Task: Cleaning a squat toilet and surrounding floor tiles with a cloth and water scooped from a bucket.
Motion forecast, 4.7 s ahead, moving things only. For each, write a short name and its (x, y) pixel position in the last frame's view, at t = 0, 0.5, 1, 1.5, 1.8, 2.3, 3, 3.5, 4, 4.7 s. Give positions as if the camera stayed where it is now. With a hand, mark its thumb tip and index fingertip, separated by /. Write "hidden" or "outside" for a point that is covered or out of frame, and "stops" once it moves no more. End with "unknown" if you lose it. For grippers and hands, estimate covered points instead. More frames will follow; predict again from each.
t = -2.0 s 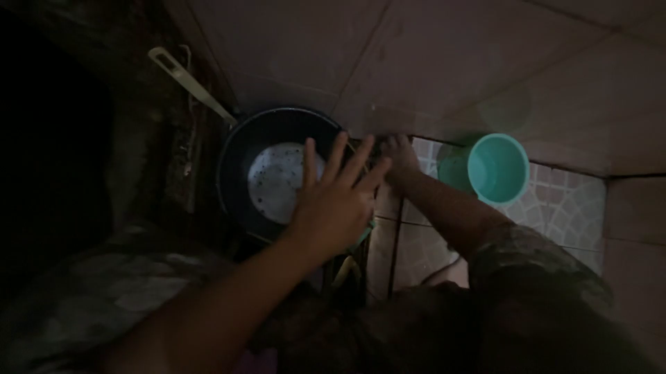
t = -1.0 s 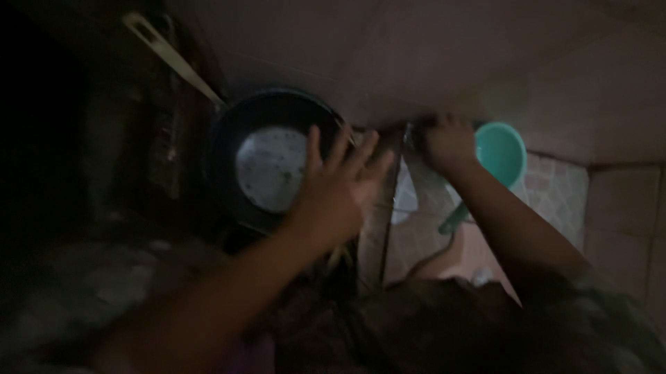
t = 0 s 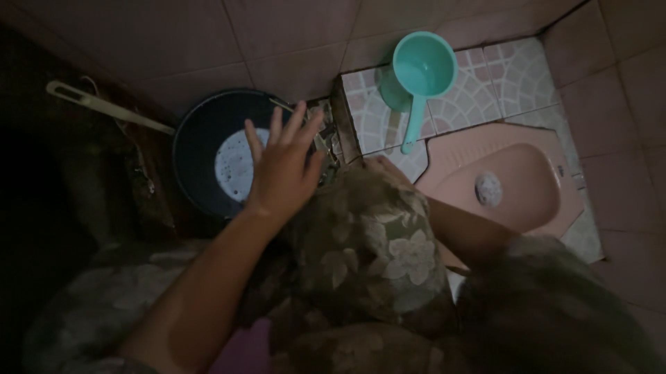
small dark gray scrubbing cloth: hidden hidden hidden (431, 159) (401, 179) (419, 158) (415, 164) (386, 170) (409, 215) (446, 287)
left hand: (321, 155)/(320, 116) (323, 152)/(322, 112) (327, 155)/(326, 115) (343, 184)/(350, 147) (349, 187)/(360, 152) (362, 196)/(375, 165) (349, 201)/(363, 170) (351, 208)/(367, 176) (382, 199)/(399, 172) (605, 342)/(657, 313)
right hand: (361, 195)/(356, 178) (336, 161)/(336, 135) (335, 156)/(337, 138) (416, 181)/(420, 165) (437, 185)/(448, 175) (428, 171)/(434, 165) (413, 165)/(424, 157) (391, 182)/(397, 177) (438, 233)/(449, 221) (436, 300)/(452, 289)

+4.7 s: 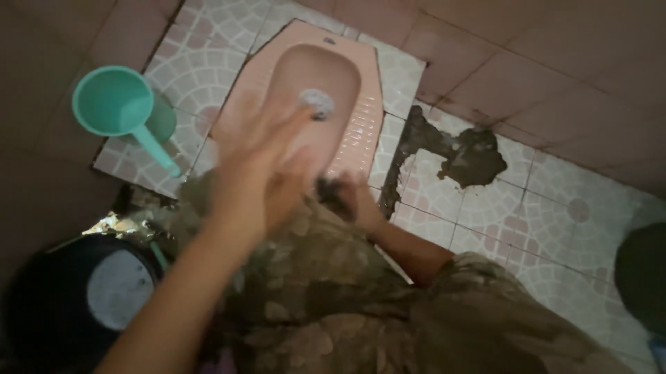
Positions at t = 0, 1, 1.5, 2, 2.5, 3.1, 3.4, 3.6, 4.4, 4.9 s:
small dark gray scrubbing cloth: (330, 193) (358, 109) (393, 74) (403, 53) (425, 51) (419, 45) (419, 58) (416, 45) (420, 64) (406, 102)
left hand: (307, 166)/(303, 109) (373, 131)/(369, 97) (382, 120)/(375, 92) (383, 125)/(380, 97) (384, 124)/(380, 94) (387, 118)/(385, 91) (383, 119)/(379, 87) (384, 117)/(380, 91) (379, 116)/(374, 91) (375, 119)/(374, 92)
right hand: (335, 208)/(334, 188) (364, 125)/(365, 111) (384, 98)/(393, 81) (394, 70)/(407, 57) (415, 62)/(423, 50) (407, 59)/(418, 49) (412, 77)/(422, 63) (400, 62)/(411, 53) (415, 79)/(427, 71) (398, 121)/(408, 105)

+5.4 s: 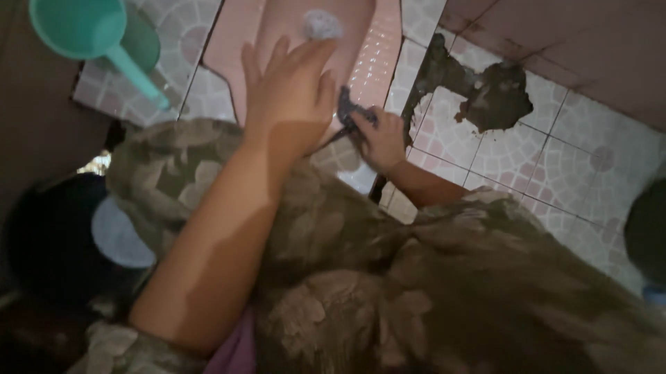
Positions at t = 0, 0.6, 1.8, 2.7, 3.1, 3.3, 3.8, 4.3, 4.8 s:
small dark gray scrubbing cloth: (351, 111) hidden (354, 82) (365, 19) (342, 66) (326, 51) (322, 78) (364, 34) (366, 13)
left hand: (325, 77)/(328, 41) (314, 81)/(323, 50) (315, 72)/(322, 39) (317, 45)/(315, 7) (280, 32)/outside (260, 27)/outside (251, 34)/outside (262, 38)/outside (277, 24)/outside
right hand: (348, 139)/(345, 123) (318, 179)/(306, 170) (354, 101)/(352, 95) (359, 46)/(359, 33) (349, 75)/(348, 63) (329, 58)/(331, 46) (327, 96)/(322, 79) (362, 58)/(373, 43) (361, 38)/(374, 24)

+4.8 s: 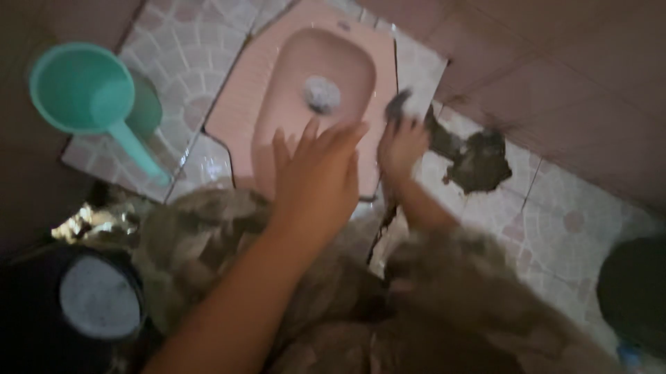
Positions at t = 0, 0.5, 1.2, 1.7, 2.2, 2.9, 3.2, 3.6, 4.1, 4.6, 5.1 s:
small dark gray scrubbing cloth: (396, 106) (398, 108) (403, 99) (402, 118) (396, 120) (379, 146) (372, 156) (326, 221) (273, 235) (152, 197) (63, 206)
teal plastic water dipper: (92, 93) (92, 93) (92, 93) (92, 93) (92, 93) (92, 93) (92, 93) (92, 93) (92, 93) (92, 93) (52, 129)
left hand: (352, 158)/(362, 127) (354, 156)/(366, 122) (358, 159)/(371, 124) (361, 159)/(372, 123) (351, 162)/(366, 122) (360, 182)/(363, 139) (347, 178)/(355, 138) (286, 182)/(286, 137) outside outside (53, 296)/(15, 276)
right hand: (390, 126)/(403, 115) (393, 124)/(404, 113) (396, 117)/(407, 107) (395, 137)/(407, 125) (391, 139)/(404, 128) (352, 165)/(360, 145) (357, 170)/(361, 157) (340, 237)/(327, 226) (282, 243)/(272, 232) (175, 199)/(162, 187) (90, 192)/(61, 193)

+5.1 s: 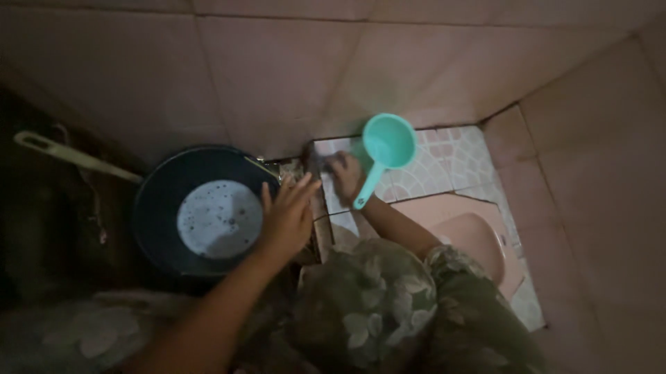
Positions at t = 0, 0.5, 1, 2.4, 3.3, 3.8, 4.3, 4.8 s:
small dark gray scrubbing cloth: (317, 163) (315, 170) (336, 164) (387, 155) (406, 175) (398, 182) (382, 192) (425, 171)
teal plastic water dipper: (386, 146) (490, 151) stops
left hand: (308, 207)/(315, 183) (309, 215)/(315, 187) (320, 225)/(315, 194) (317, 213)/(315, 187) stops
right hand: (334, 171)/(328, 159) (338, 176)/(337, 170) (345, 173)/(344, 163) (385, 172)/(386, 172) (399, 193)/(404, 184) (395, 201)/(402, 189) (381, 212)/(386, 199) (409, 184)/(413, 179)

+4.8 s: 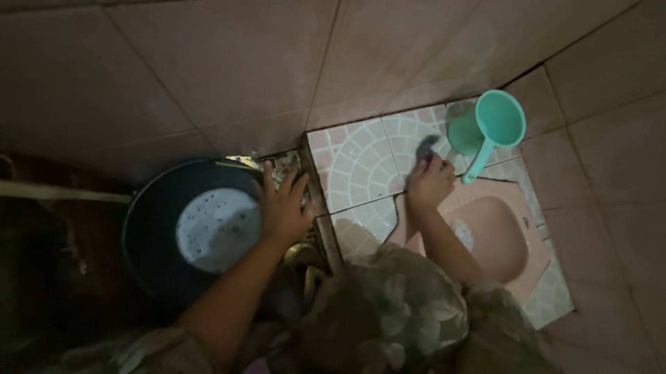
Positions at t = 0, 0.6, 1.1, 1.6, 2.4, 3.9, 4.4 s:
small dark gray scrubbing cloth: (426, 149) (427, 114) (407, 119) (424, 109) (451, 114) (381, 141) (325, 219)
right hand: (408, 163)/(413, 157) (407, 128)/(416, 123) (400, 133)/(405, 129) (414, 122)/(419, 115) (441, 124)/(443, 122) (373, 164)/(379, 151) (332, 227)/(325, 216)

